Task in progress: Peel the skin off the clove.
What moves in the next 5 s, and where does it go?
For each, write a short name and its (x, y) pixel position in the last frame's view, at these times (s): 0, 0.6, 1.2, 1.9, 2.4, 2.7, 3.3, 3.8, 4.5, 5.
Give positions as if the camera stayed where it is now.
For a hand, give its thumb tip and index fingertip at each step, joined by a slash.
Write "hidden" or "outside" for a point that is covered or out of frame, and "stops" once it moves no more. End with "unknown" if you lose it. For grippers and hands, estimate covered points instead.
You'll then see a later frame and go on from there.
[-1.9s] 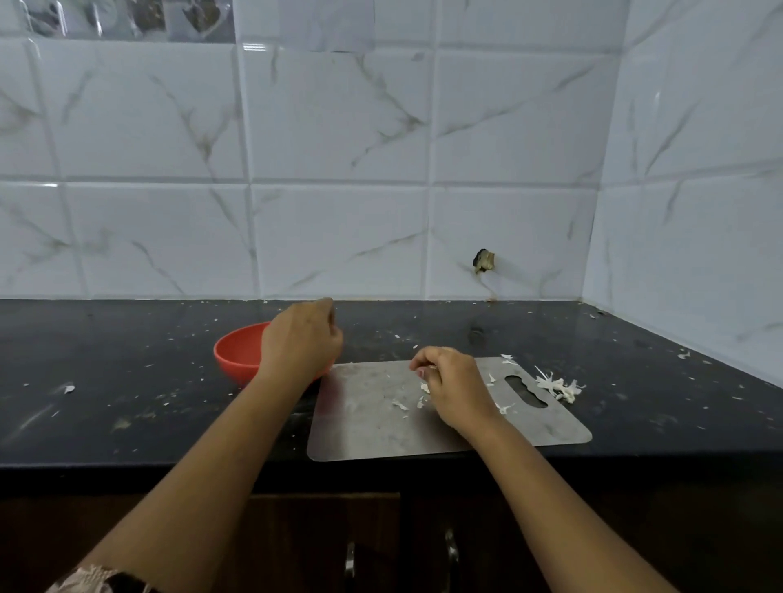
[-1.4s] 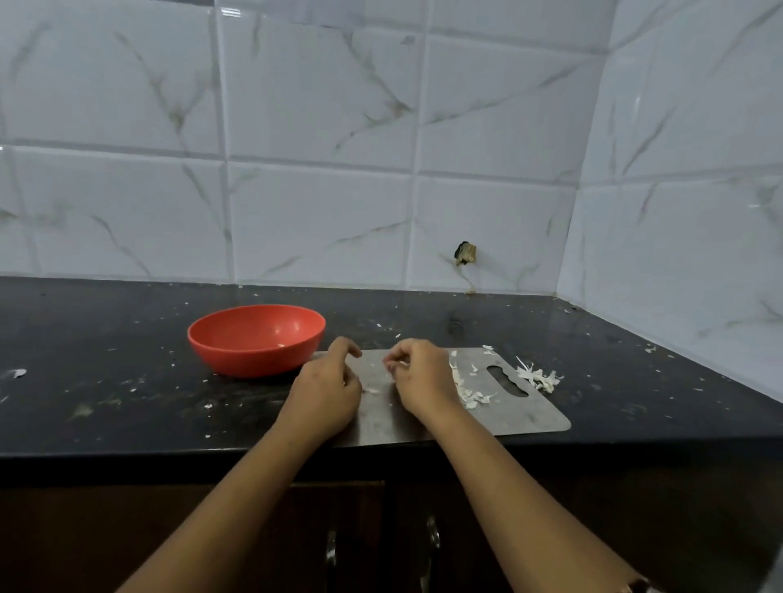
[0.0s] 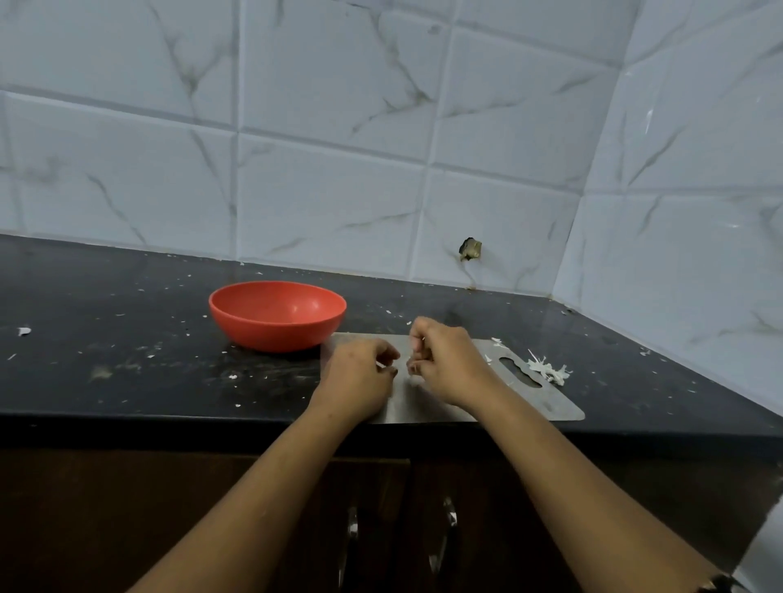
small white garlic clove: (382, 364) (400, 359) (396, 353) (419, 336) (412, 343) (410, 346) (415, 339) (409, 341) (400, 346) (397, 349)
left hand: (393, 361)/(400, 349) (394, 349)/(388, 352) (388, 345)/(390, 363) (405, 350)/(426, 342) (406, 345)/(422, 348) (415, 345)/(421, 357) (410, 345)/(417, 344) (408, 343)/(403, 341) (404, 349)/(409, 346) (392, 354)/(407, 351)
right hand: (426, 360)/(415, 355) (397, 360)/(384, 362) (396, 356)/(387, 357) (417, 337)/(414, 335) (411, 343)/(409, 344) (410, 345)/(410, 347) (415, 335)/(408, 342) (407, 339)/(395, 344) (396, 344)/(404, 346) (394, 348)/(402, 346)

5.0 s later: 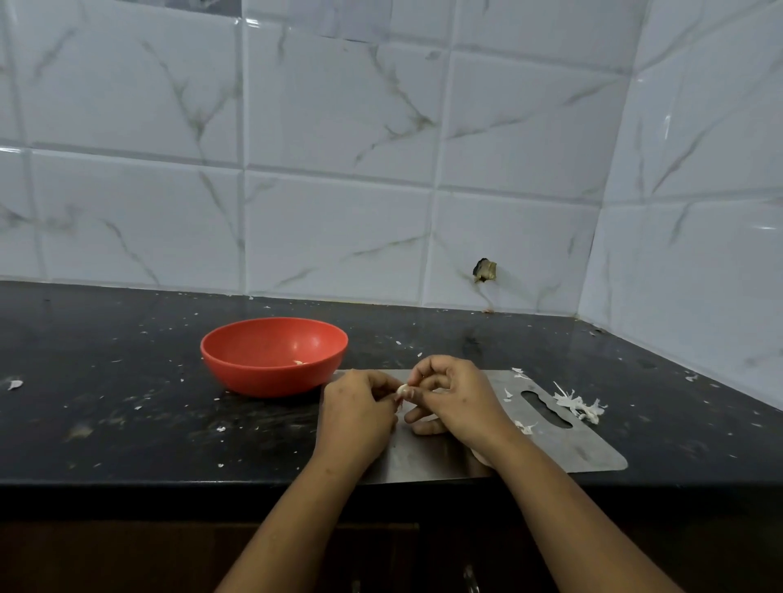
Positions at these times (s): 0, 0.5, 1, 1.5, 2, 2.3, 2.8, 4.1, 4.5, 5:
small white garlic clove: (401, 390) (404, 396) (394, 385) (387, 376) (399, 381) (406, 385) (409, 389) (406, 388) (387, 382) (399, 382)
left hand: (396, 396)/(412, 392) (398, 401)/(409, 397) (397, 393)/(402, 392) (382, 386)/(388, 385) (393, 387)/(398, 383) (400, 391)/(405, 386) (399, 396)/(410, 394) (387, 380)/(400, 383) (375, 375)/(394, 373) (394, 379)/(402, 377)
right hand: (398, 388)/(407, 386) (401, 394)/(409, 396) (400, 388)/(403, 394) (403, 394)/(409, 400) (407, 384)/(400, 386) (412, 383)/(406, 390) (413, 387)/(408, 398) (413, 390)/(407, 398) (430, 374)/(420, 401) (400, 387)/(394, 394)

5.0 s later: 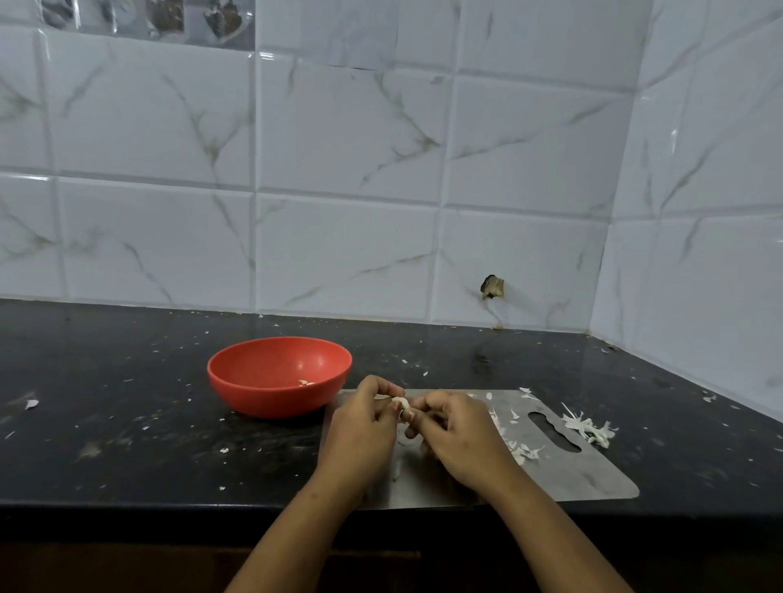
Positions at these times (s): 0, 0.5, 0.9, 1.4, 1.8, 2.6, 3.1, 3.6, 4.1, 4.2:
left hand: (396, 400)/(405, 398) (405, 408)/(410, 410) (400, 404)/(412, 400) (398, 398)/(417, 403) (390, 395)/(405, 395) (391, 397)/(399, 393) (412, 406)/(417, 403) (405, 400)/(412, 406) stops
right hand: (403, 408)/(396, 416) (415, 417)/(417, 444) (410, 416)/(410, 440) (412, 415)/(404, 435) (414, 410)/(405, 425) (415, 414)/(413, 422) (416, 404)/(417, 400) (413, 402)/(418, 401) (411, 399)/(411, 407) (413, 399)/(409, 408)

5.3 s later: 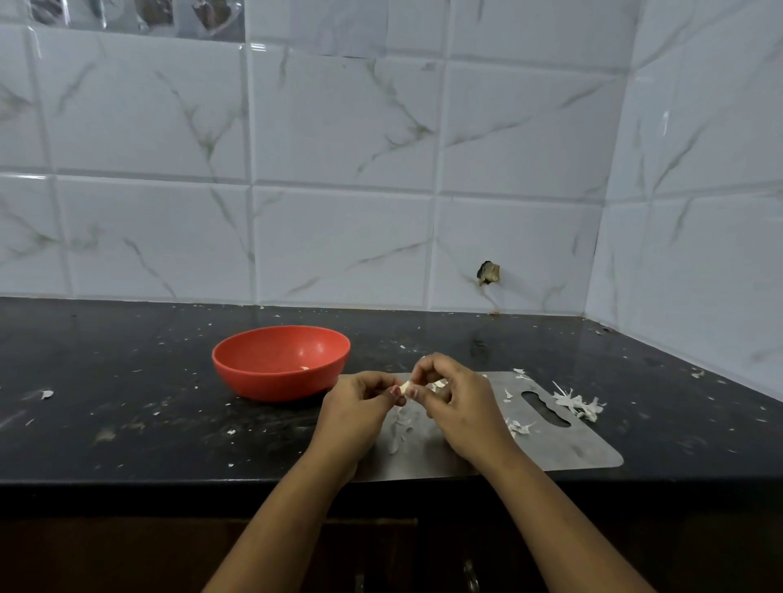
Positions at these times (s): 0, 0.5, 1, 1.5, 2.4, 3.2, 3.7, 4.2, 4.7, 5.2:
left hand: (399, 384)/(412, 384) (398, 385)/(411, 391) (389, 380)/(399, 384) (397, 379)/(400, 379) (411, 386)/(402, 381) (397, 377)/(403, 375) (396, 382)/(398, 374) (403, 382)/(414, 381) stops
right hand: (403, 385)/(412, 386) (402, 387)/(409, 392) (402, 385)/(401, 394) (407, 384)/(399, 366) (412, 382)/(414, 388) (416, 374)/(413, 386) (426, 383)/(410, 384) (405, 382)/(409, 382) (408, 379)/(412, 382) (415, 379)/(408, 374)

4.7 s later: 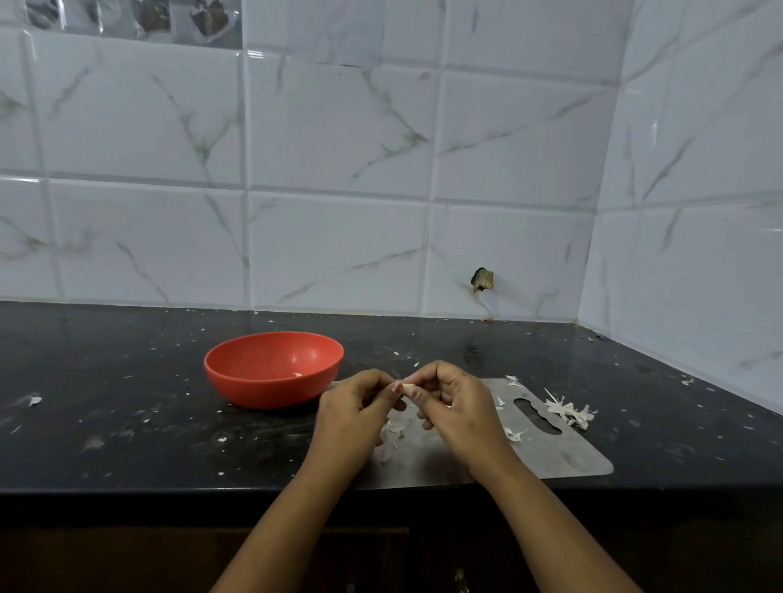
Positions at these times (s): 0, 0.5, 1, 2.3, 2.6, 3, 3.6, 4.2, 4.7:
small white garlic clove: (405, 386) (407, 389) (404, 387) (407, 385) (406, 391) (406, 391) (409, 387) (429, 367) (422, 382)
left hand: (398, 384)/(405, 393) (399, 388)/(406, 388) (393, 388)/(400, 392) (401, 383)/(400, 387) (395, 387)/(399, 389) (396, 385)/(400, 391) (405, 388)/(409, 381) (413, 392)/(421, 388) (384, 390)/(405, 382)
right hand: (400, 386)/(404, 389) (408, 386)/(401, 381) (397, 394)/(389, 385) (405, 388)/(394, 387) (402, 394)/(392, 396) (400, 393)/(392, 400) (402, 392)/(393, 396) (425, 373)/(411, 373) (422, 379)/(408, 375)

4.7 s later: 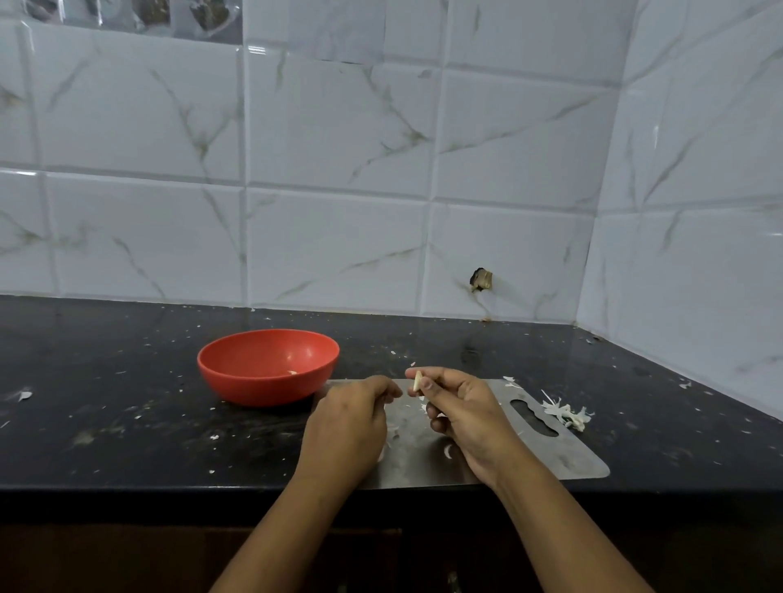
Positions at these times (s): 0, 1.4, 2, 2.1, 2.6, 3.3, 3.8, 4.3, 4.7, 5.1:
small white garlic clove: (417, 381) (412, 401) (364, 386) (365, 391) (377, 391) (379, 397) (378, 395) (370, 386) (378, 390) (382, 387)
left hand: (379, 389)/(400, 381) (414, 405)/(395, 416) (371, 400)/(370, 387) (374, 404)/(372, 389) (378, 397)/(380, 386) (379, 400)/(382, 396) (380, 401)/(379, 397) (374, 387)/(366, 389) (377, 391)/(375, 389) (378, 389)/(380, 386)
right hand: (418, 379)/(404, 375) (410, 383)/(405, 392) (375, 421)/(374, 405) (386, 406)/(379, 398) (380, 394)/(382, 395) (379, 400)/(383, 402) (381, 398)/(381, 403) (398, 390)/(397, 396) (390, 389)/(379, 388) (404, 387)/(383, 384)

